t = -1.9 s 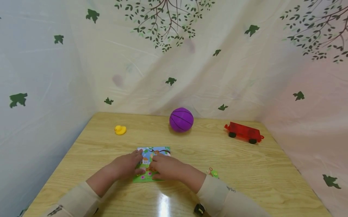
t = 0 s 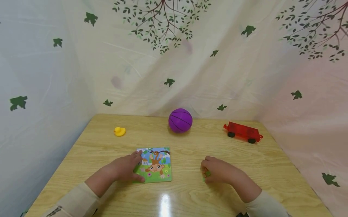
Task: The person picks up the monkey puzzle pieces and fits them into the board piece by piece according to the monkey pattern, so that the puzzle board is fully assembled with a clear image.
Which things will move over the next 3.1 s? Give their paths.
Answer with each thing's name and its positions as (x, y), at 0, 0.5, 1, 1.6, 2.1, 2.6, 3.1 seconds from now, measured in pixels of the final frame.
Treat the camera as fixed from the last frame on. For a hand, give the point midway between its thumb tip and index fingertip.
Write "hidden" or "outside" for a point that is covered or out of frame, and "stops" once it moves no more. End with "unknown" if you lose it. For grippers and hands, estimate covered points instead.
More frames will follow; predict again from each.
green and brown monkey puzzle corner piece: (206, 172) (186, 173) (164, 171) hidden hidden hidden hidden
right hand: (206, 176) (186, 176) (163, 173) (161, 175) (162, 176) (165, 182) (166, 182)

